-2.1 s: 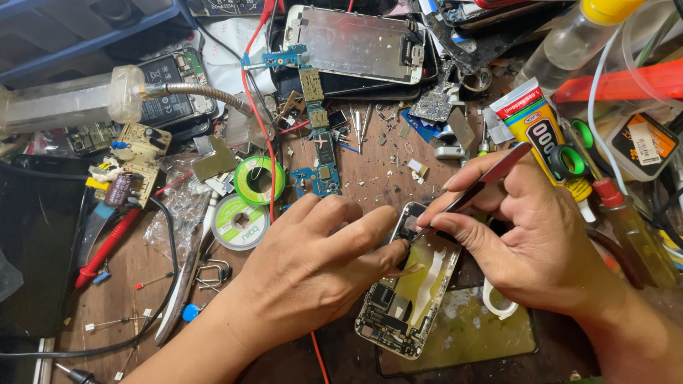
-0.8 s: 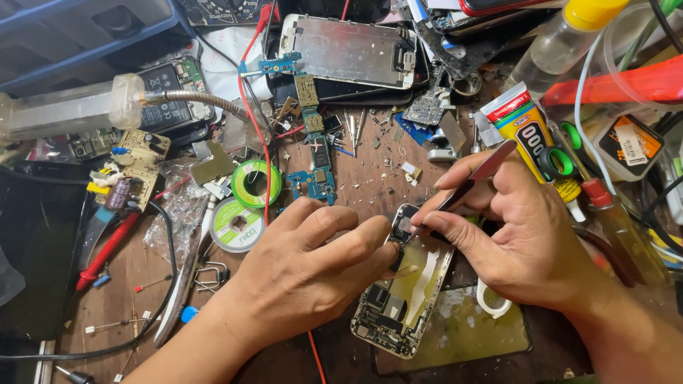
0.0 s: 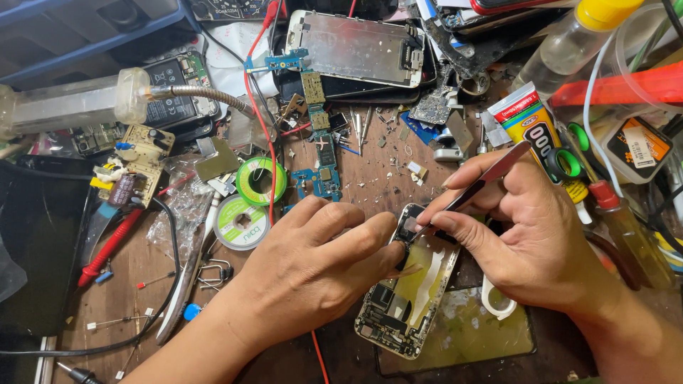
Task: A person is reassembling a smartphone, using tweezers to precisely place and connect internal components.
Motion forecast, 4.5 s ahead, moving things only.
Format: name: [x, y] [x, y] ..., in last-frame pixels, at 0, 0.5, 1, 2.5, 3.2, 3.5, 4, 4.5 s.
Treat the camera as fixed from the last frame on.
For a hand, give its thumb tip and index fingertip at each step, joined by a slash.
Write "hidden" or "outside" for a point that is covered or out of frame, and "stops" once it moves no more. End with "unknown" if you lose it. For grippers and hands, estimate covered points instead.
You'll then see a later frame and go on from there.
opened smartphone chassis: [409, 282] [412, 281] [410, 293] [378, 284] [372, 275] stops
metal tweezers: [475, 188] [543, 176] [451, 250] [438, 255] [420, 272] [415, 275] [418, 282] [415, 286]
left hand: [401, 262]/[398, 247] [402, 276]/[392, 258] [358, 251]/[335, 244] [389, 312]/[377, 271] [381, 298]/[370, 275] stops
right hand: [440, 217]/[455, 185] [498, 206]/[509, 173] [446, 286]/[395, 214] [438, 244]/[404, 232] [428, 256]/[399, 234] [426, 263]/[401, 229] [426, 276]/[405, 234] [428, 277]/[404, 239]

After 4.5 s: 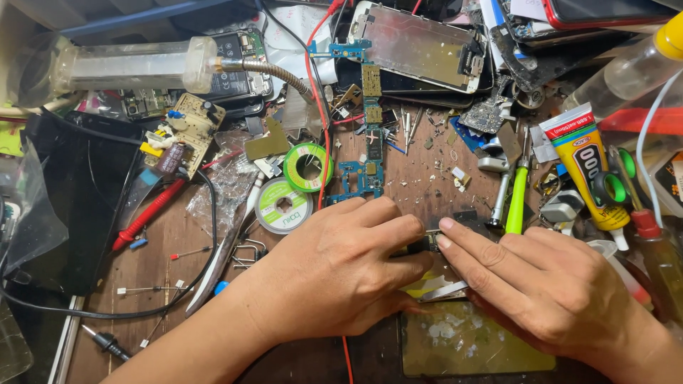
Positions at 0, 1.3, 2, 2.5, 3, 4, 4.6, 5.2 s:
opened smartphone chassis: [423, 272] [439, 267] [445, 262] [487, 171] [467, 119] [451, 132] stops
metal tweezers: [452, 288] hidden [507, 242] outside [610, 88] [553, 122] [572, 120] [565, 110]
left hand: [421, 294]/[410, 271] [434, 289]/[406, 250] [422, 254]/[463, 196] [471, 169]/[449, 102] [456, 143]/[426, 89] [442, 149]/[427, 95] [443, 141]/[434, 89] [443, 142]/[431, 90]
right hand: [467, 280]/[446, 240] [450, 293]/[455, 225] [458, 280]/[487, 212] outside/[616, 123] [518, 96]/[534, 82] [481, 124]/[496, 110] [500, 115]/[514, 112] [494, 117]/[540, 98]

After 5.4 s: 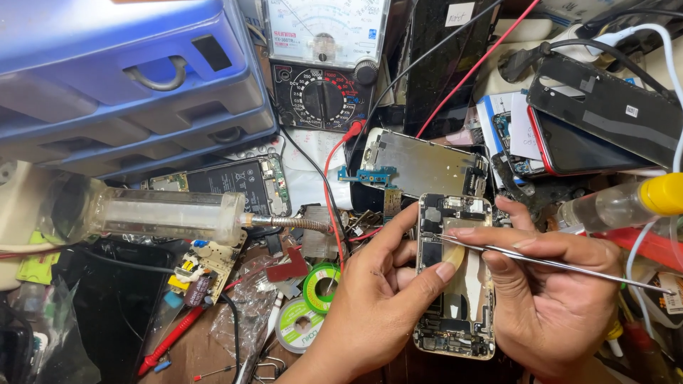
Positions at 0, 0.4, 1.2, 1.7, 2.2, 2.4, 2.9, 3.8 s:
metal tweezers: [555, 265] [559, 262] [556, 250] [557, 265] [564, 226] [564, 220] [562, 219] [557, 297]
left hand: [448, 268]/[434, 199] [449, 268]/[435, 201] [446, 267]/[428, 201] [447, 268]/[434, 199] [454, 276]/[433, 203] [455, 279]/[437, 204] [458, 281]/[437, 205] [435, 258]/[427, 192]
right hand: [493, 253]/[538, 248] [502, 248]/[546, 248] [505, 242]/[555, 237] [502, 245]/[542, 250] [523, 219]/[552, 211] [531, 216]/[554, 208] [531, 217]/[553, 207] [483, 272]/[495, 275]

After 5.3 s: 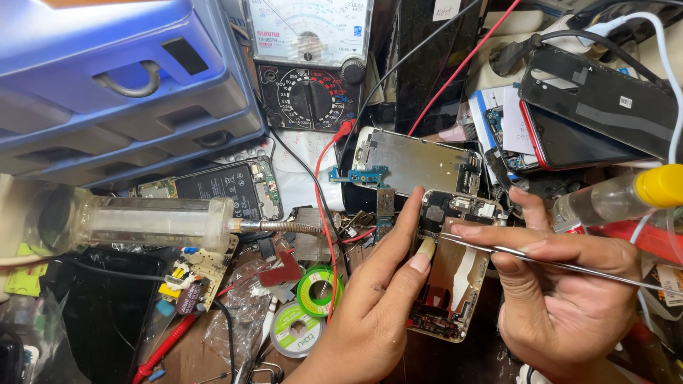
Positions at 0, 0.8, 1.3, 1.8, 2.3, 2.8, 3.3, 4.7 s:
metal tweezers: [555, 265] [554, 269] [553, 269] [555, 267] [554, 260] [554, 260] [554, 260] [551, 225]
left hand: [423, 255]/[419, 192] [424, 258]/[420, 194] [423, 258]/[419, 195] [423, 259]/[418, 195] [423, 257]/[422, 194] [423, 257]/[422, 194] [423, 259]/[424, 194] [441, 275]/[426, 199]
right hand: [500, 249]/[545, 249] [493, 247]/[522, 251] [495, 250]/[527, 252] [500, 247]/[537, 251] [501, 248]/[542, 242] [499, 247]/[536, 245] [496, 244]/[534, 246] [501, 218]/[529, 216]

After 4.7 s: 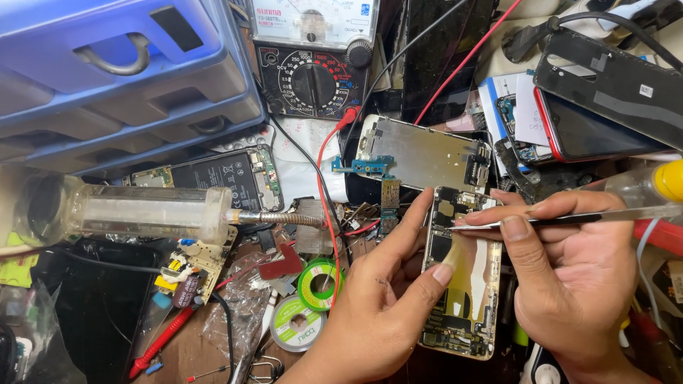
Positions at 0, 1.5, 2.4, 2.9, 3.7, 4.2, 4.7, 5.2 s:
opened smartphone chassis: [462, 272] [457, 271] [459, 270] [458, 269] [460, 272] [465, 273] [471, 273] [493, 328]
metal tweezers: [566, 220] [564, 236] [567, 242] [564, 242] [567, 243] [574, 241] [581, 262] outside
left hand: [447, 271]/[432, 192] [438, 259]/[435, 192] [439, 259]/[437, 190] [438, 259]/[437, 190] [444, 263]/[439, 193] [444, 262]/[437, 193] [446, 263]/[445, 192] outside/[479, 230]
right hand: [512, 212]/[542, 211] [513, 222]/[548, 221] [516, 225]/[558, 227] [517, 223]/[557, 229] [509, 228]/[548, 229] [528, 223]/[566, 227] [543, 253]/[587, 246] outside

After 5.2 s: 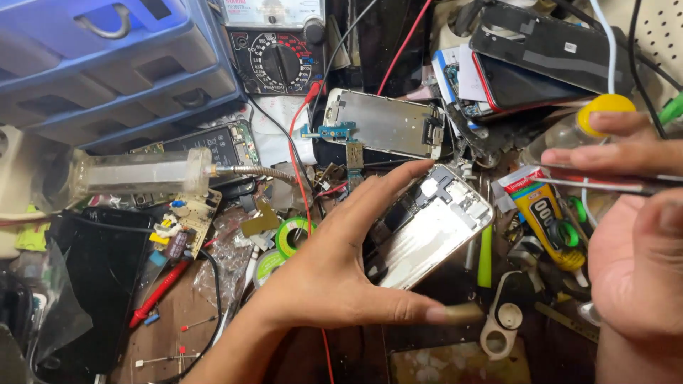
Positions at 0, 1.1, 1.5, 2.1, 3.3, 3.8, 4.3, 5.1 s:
opened smartphone chassis: [427, 229] [415, 287] [416, 295] [416, 293] [421, 314] [421, 314] [421, 314] [418, 295]
metal tweezers: [614, 185] [562, 231] [481, 245] [464, 236] [480, 375] [463, 358] [474, 309] [477, 257]
small SIM card tray: hidden [439, 221] [439, 221] [431, 216] [414, 271] [403, 269] [409, 269] [436, 231]
left hand: [436, 313]/[428, 164] [416, 326]/[446, 267] [415, 339]/[440, 283] [413, 336]/[434, 280] [411, 264]/[401, 292] [394, 252]/[402, 276] [398, 273]/[401, 286] [404, 340]/[372, 264]
right hand: [674, 205]/[610, 209] [524, 229]/[495, 216] [465, 231]/[445, 211] [455, 224]/[431, 202] [459, 326]/[447, 304] [448, 293]/[429, 280] [415, 277]/[418, 262] [447, 234]/[439, 229]

